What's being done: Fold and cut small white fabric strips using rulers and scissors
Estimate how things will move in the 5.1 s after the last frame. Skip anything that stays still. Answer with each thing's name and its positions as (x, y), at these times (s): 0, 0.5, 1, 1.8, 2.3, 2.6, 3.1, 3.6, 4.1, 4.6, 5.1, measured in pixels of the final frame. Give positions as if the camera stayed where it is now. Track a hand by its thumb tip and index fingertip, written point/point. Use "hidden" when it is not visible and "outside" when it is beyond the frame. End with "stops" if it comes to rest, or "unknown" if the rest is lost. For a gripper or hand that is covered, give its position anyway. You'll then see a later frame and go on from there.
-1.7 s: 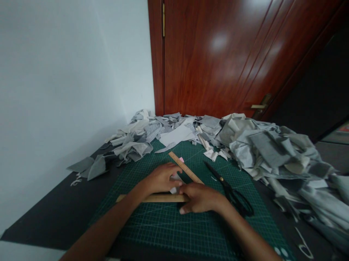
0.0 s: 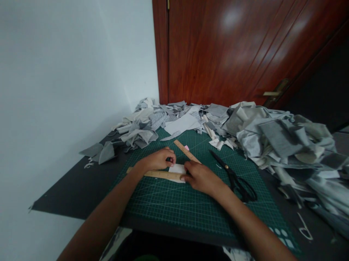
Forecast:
wooden ruler: (166, 175) (171, 175) (171, 176) (169, 187) stops
wooden ruler: (193, 159) (193, 159) (195, 160) (180, 176) stops
small white fabric strip: (177, 171) (176, 175) (181, 179) (181, 179) (179, 182) stops
left hand: (173, 165)/(173, 167) (178, 168)/(179, 170) (181, 182)/(185, 178) (182, 194)/(186, 193) (183, 193)/(185, 192) (185, 194)/(186, 190) (193, 215)/(185, 192) (194, 215)/(185, 191) (175, 192)/(176, 178) (168, 190)/(180, 185) (166, 191)/(178, 185)
right hand: (184, 178)/(187, 175) (183, 181)/(181, 178) (194, 165)/(196, 161) (181, 177)/(177, 176) (184, 180)/(179, 179) (186, 181)/(184, 176) (190, 182)/(188, 179) (189, 179)/(188, 179) (183, 184)/(181, 183) (183, 193)/(181, 189) (185, 190)/(182, 187)

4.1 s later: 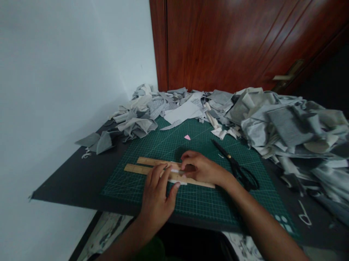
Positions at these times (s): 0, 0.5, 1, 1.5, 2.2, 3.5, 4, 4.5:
left hand: (175, 182)/(175, 168) (168, 180)/(180, 175) (166, 181)/(178, 175) (174, 186)/(183, 177) (178, 187)/(184, 175) (179, 190)/(186, 175) (181, 191)/(187, 176) (183, 192)/(188, 174)
right hand: (183, 174)/(181, 173) (183, 182)/(181, 179) (185, 180)/(182, 177) (187, 169)/(185, 169) (189, 164)/(188, 162) (191, 165)/(187, 162) (190, 166)/(186, 162) (186, 167)/(186, 162)

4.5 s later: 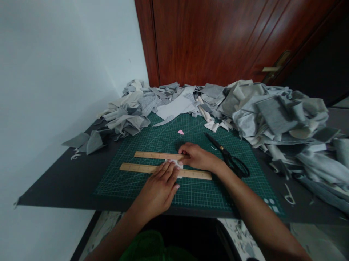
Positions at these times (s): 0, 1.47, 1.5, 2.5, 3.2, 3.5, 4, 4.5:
left hand: (177, 186)/(181, 168) (174, 185)/(177, 173) (174, 185)/(177, 173) (175, 189)/(178, 173) (175, 192)/(179, 172) (175, 191)/(178, 172) (176, 195)/(178, 172) (176, 198)/(177, 171)
right hand: (180, 162)/(180, 157) (182, 163)/(179, 160) (182, 163)/(179, 160) (182, 166)/(177, 167) (181, 167)/(181, 164) stops

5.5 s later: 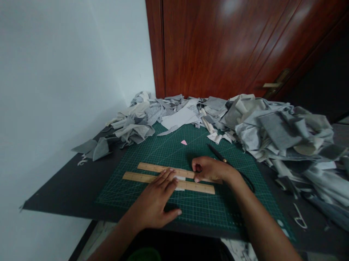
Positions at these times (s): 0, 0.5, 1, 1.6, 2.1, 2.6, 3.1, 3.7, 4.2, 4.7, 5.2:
right hand: (196, 181)/(196, 175) (197, 181)/(195, 174) (182, 175)/(184, 173) (182, 169)/(184, 171) (189, 162)/(190, 161) (191, 182)/(189, 173) (188, 175)/(190, 172) (190, 157)/(192, 161) (178, 173)/(175, 174) stops

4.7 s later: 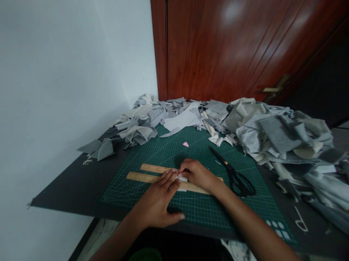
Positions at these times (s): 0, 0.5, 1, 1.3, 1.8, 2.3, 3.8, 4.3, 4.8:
left hand: (180, 217)/(182, 183) (180, 217)/(183, 183) (176, 193)/(182, 179) (167, 182)/(180, 180) (166, 179)/(178, 180) (168, 182)/(176, 186) (187, 207)/(185, 193) (186, 204)/(186, 196) (185, 200)/(185, 198)
right hand: (181, 174)/(179, 177) (181, 174)/(179, 177) (182, 171)/(179, 175) (183, 173)/(180, 175) (182, 173)/(181, 176) (182, 173)/(180, 176) (181, 173)/(179, 175) (183, 151)/(181, 154) (186, 151)/(185, 144)

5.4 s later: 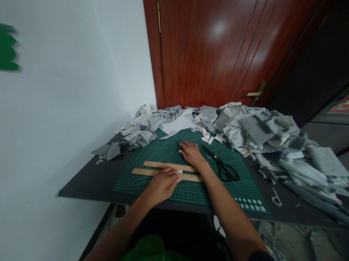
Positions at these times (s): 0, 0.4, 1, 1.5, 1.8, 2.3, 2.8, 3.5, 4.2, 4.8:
pink triangular tailor's chalk: hidden hidden (186, 154) (181, 155) (180, 174) (179, 175) (180, 174) (182, 171) (199, 164) hidden
left hand: (178, 180)/(180, 184) (171, 174)/(180, 177) (170, 174)/(177, 180) (166, 175)/(177, 182) (167, 175)/(179, 182) (169, 175)/(178, 182) (171, 177)/(174, 181) (166, 175)/(177, 179) stops
right hand: (179, 152)/(179, 145) (181, 152)/(180, 151) (187, 154)/(185, 153) (181, 154)/(182, 152) (184, 178)/(179, 179) (184, 179)/(177, 176) (182, 176)/(177, 174) (182, 173)/(179, 170) (201, 169)/(197, 172) (192, 181)/(191, 176)

